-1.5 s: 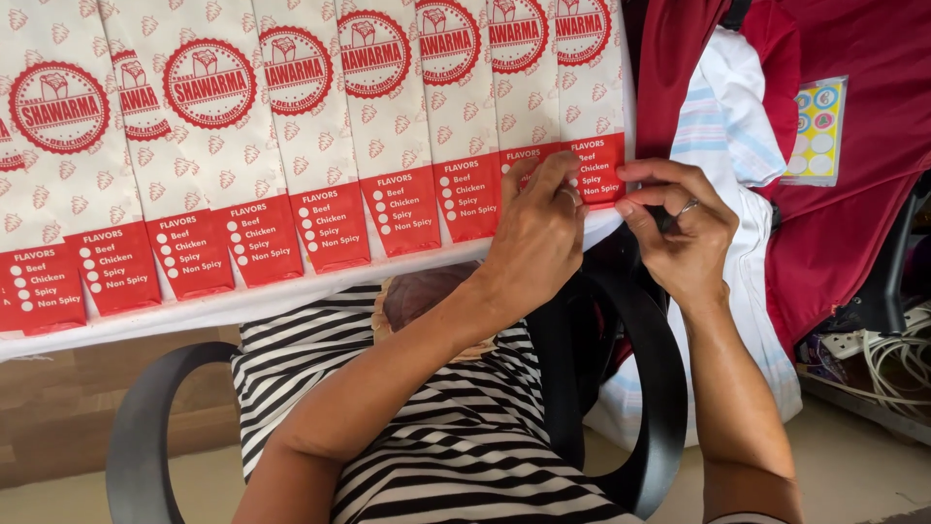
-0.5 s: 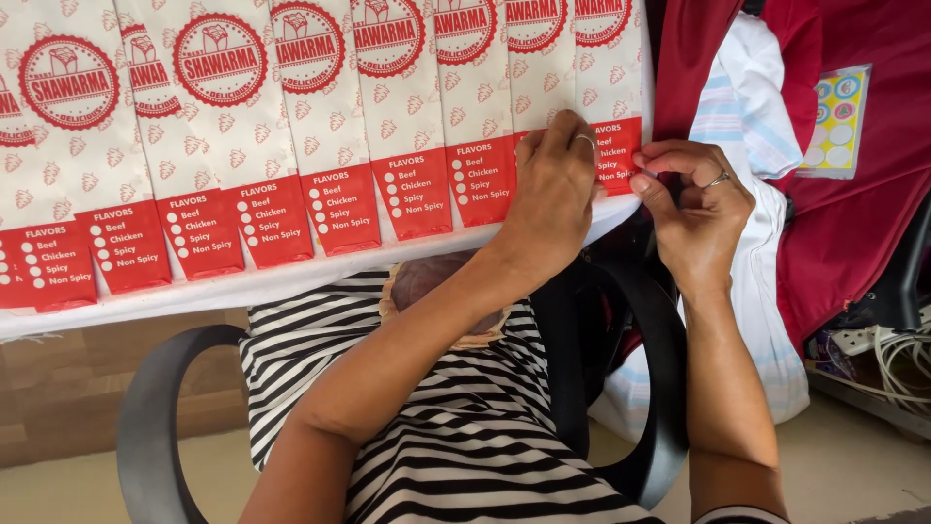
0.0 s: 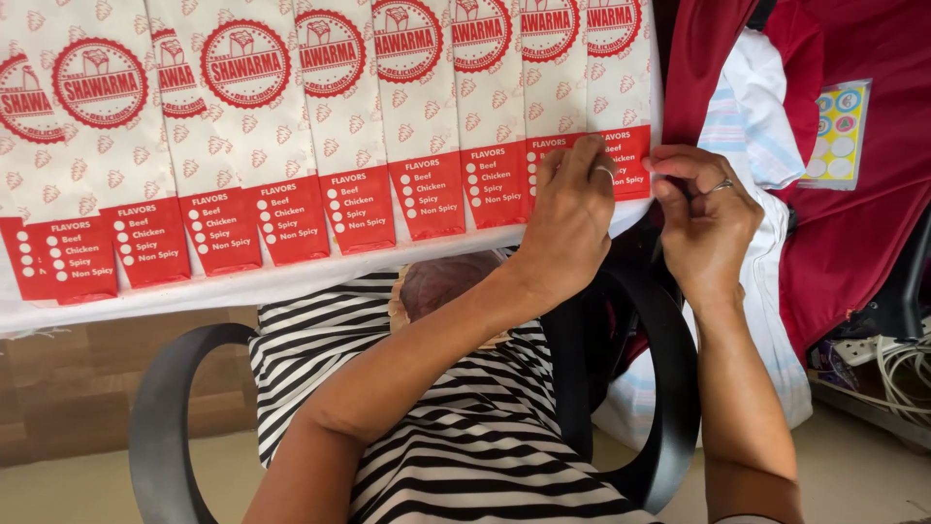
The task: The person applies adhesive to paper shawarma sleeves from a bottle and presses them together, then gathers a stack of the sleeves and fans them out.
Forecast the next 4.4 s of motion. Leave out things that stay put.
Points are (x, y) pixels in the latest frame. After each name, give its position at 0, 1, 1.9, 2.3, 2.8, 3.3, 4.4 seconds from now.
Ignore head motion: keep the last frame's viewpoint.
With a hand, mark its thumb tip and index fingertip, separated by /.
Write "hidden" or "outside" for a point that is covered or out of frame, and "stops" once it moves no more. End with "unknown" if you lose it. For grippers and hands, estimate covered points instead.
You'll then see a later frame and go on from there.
left hand: (593, 199)/(611, 175) (546, 211)/(538, 209) (556, 203)/(550, 188) (505, 230)/(505, 212) (487, 231)/(484, 225) (487, 217)/(479, 221) (446, 239)/(447, 218)
right hand: (656, 171)/(662, 166) (578, 202)/(586, 204) (574, 198)/(581, 183) (554, 209)/(552, 193) (514, 231)/(515, 221) (517, 210)/(526, 212) (473, 229)/(469, 210)

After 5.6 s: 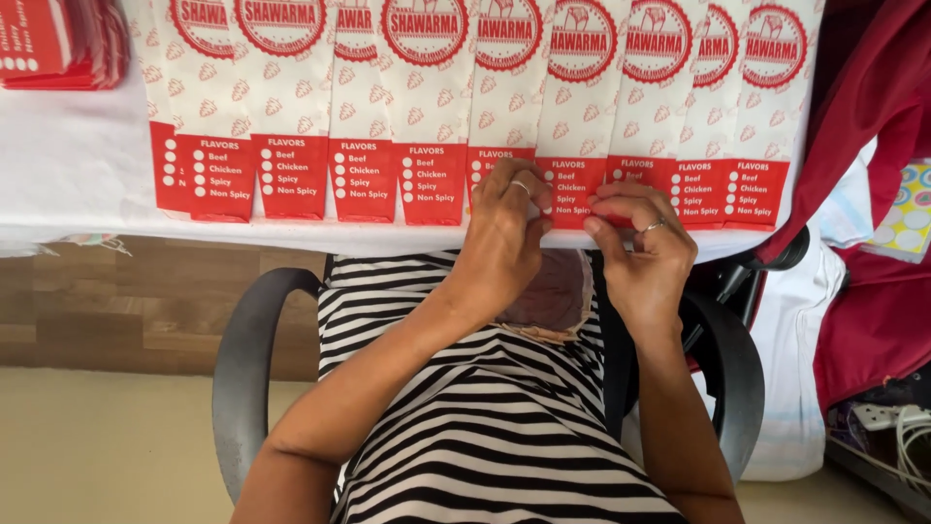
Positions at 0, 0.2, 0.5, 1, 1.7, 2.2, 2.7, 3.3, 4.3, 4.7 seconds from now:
left hand: (545, 220)/(547, 209) (564, 220)/(553, 205) (543, 216)/(554, 206) (482, 233)/(483, 225) (480, 218)/(477, 210) (500, 209)/(488, 202) (417, 229)/(415, 210) (413, 220)/(409, 219) (398, 216)/(408, 202) (342, 226)/(336, 208)
right hand: (583, 210)/(595, 205) (584, 209)/(592, 203) (590, 214)/(595, 201) (511, 231)/(515, 219) (499, 211)/(513, 196) (515, 212)/(515, 197) (444, 231)/(440, 214) (442, 217)/(455, 222) (446, 213)/(437, 193) (366, 228)/(358, 213)

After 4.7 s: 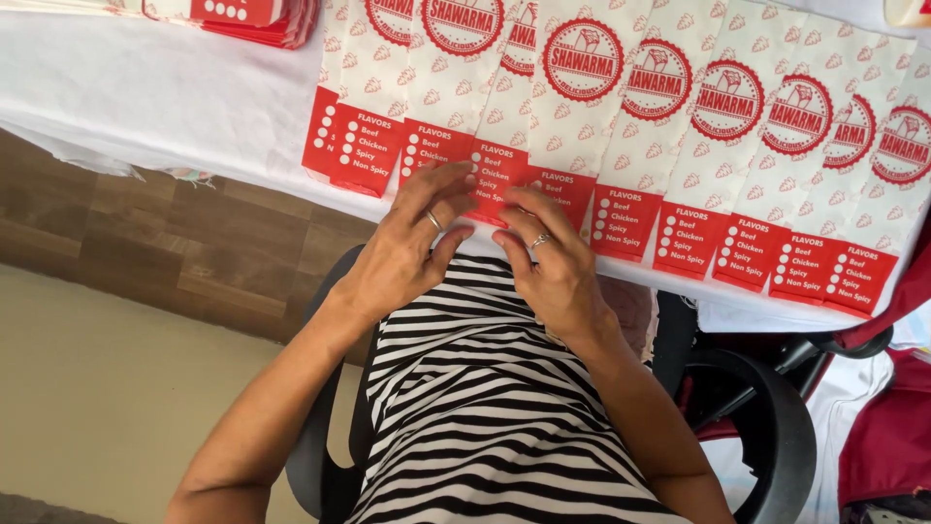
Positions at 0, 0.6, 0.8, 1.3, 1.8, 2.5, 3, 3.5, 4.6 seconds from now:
left hand: (475, 221)/(480, 204) (469, 213)/(464, 211) (469, 209)/(459, 199) (477, 212)/(469, 196) (423, 206)/(420, 184) (399, 202)/(402, 194) (406, 192)/(392, 170) (413, 185)/(396, 166) (343, 197)/(341, 189)
right hand: (496, 229)/(497, 213) (501, 218)/(509, 226) (498, 215)/(509, 210) (502, 215)/(505, 207) (477, 211)/(467, 198) (433, 209)/(439, 209) (426, 196)/(434, 180) (441, 204)/(433, 180) (370, 204)/(375, 193)

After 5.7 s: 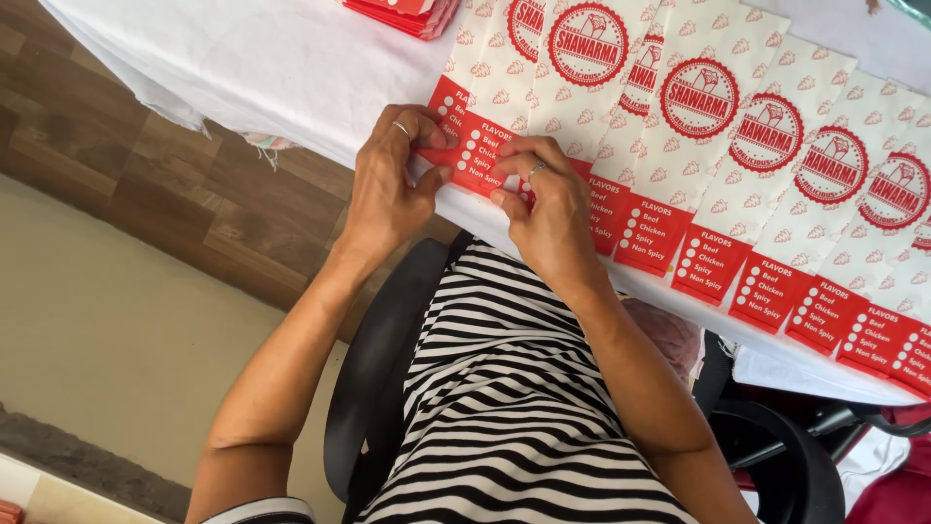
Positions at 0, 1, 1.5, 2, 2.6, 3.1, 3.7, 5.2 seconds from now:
bunch of red and white paper shawarma sleeves: (740, 189) (740, 189) (740, 189) (740, 189) (740, 189) (750, 184) (735, 174) (720, 164)
brown cloth pad with beige edges: (663, 338) (663, 338) (663, 338) (658, 349) (649, 348) stops
left hand: (451, 164)/(440, 144) (451, 166)/(450, 139) (625, 298)/(618, 289) (629, 362)/(624, 348) (621, 351)/(630, 353) (538, 87)/(590, 51) (652, 183)/(601, 80) (758, 168)/(687, 115)
right hand: (490, 189)/(494, 177) (495, 190)/(501, 174) (688, 338)/(695, 312) (649, 375)/(658, 362) (675, 382)/(679, 374) outside (869, 282)/outside (753, 170)/(759, 152)

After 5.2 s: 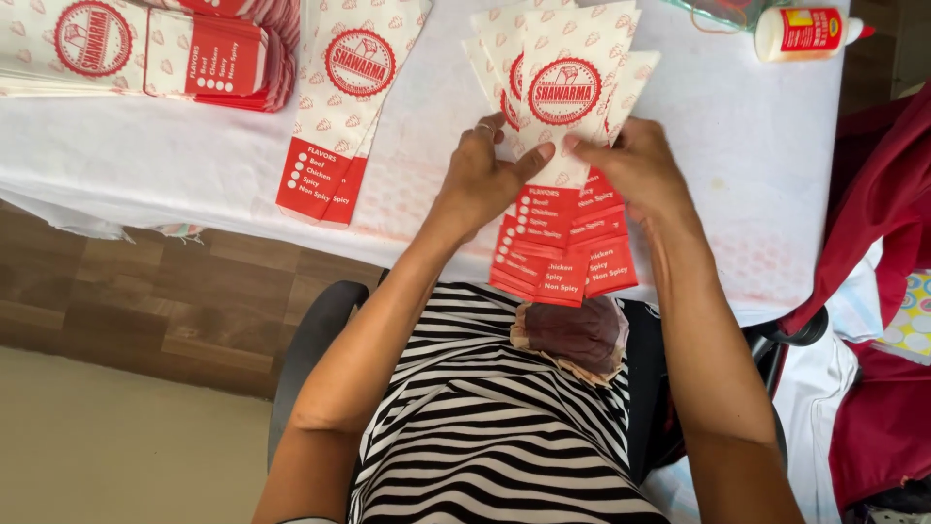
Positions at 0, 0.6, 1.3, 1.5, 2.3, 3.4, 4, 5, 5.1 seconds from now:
bunch of red and white paper shawarma sleeves: (561, 153) (541, 126) (525, 129) (522, 123) (573, 187) (561, 167) (561, 187) stops
left hand: (552, 147)/(503, 120) (485, 91)/(518, 85) (483, 116)/(488, 98) (486, 117)/(490, 98) (500, 166)/(487, 78) (551, 128)/(531, 62) (543, 141)/(520, 75) (550, 143)/(529, 86) (549, 144)/(528, 89)
right hand: (557, 149)/(565, 134) (589, 82)/(601, 87) (617, 163)/(618, 169) (610, 173)/(631, 160) (667, 240)/(690, 166) (719, 181)/(735, 146) (728, 202)/(734, 173) (724, 198)/(734, 165) (727, 187)/(734, 173)

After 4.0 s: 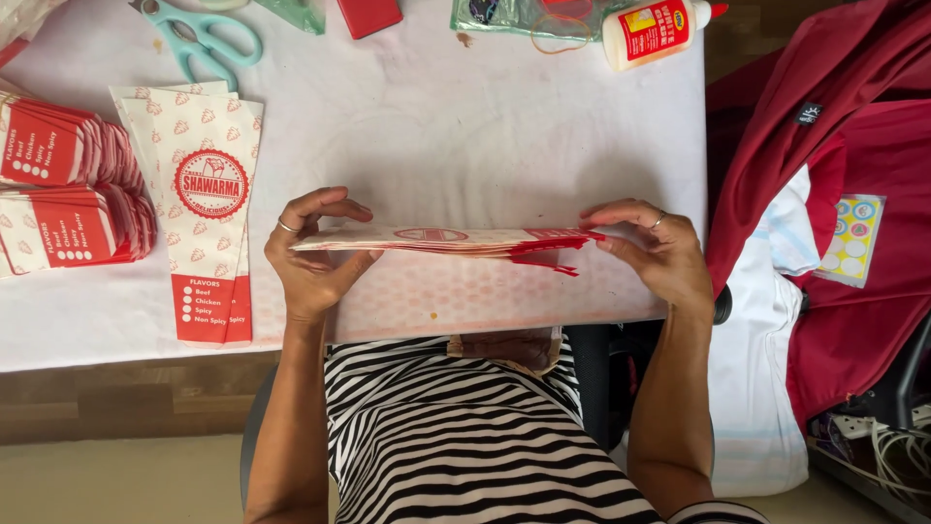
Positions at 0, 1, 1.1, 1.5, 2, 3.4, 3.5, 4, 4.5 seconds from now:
left hand: (389, 243)/(344, 192) (398, 242)/(359, 197) stops
right hand: (589, 245)/(587, 218) (585, 242)/(587, 209) (588, 228)/(589, 215) (593, 230)/(590, 215) (592, 252)/(586, 244) (584, 269)/(591, 249) (580, 262)/(583, 243) (569, 258)/(581, 231) (577, 235)/(585, 229)

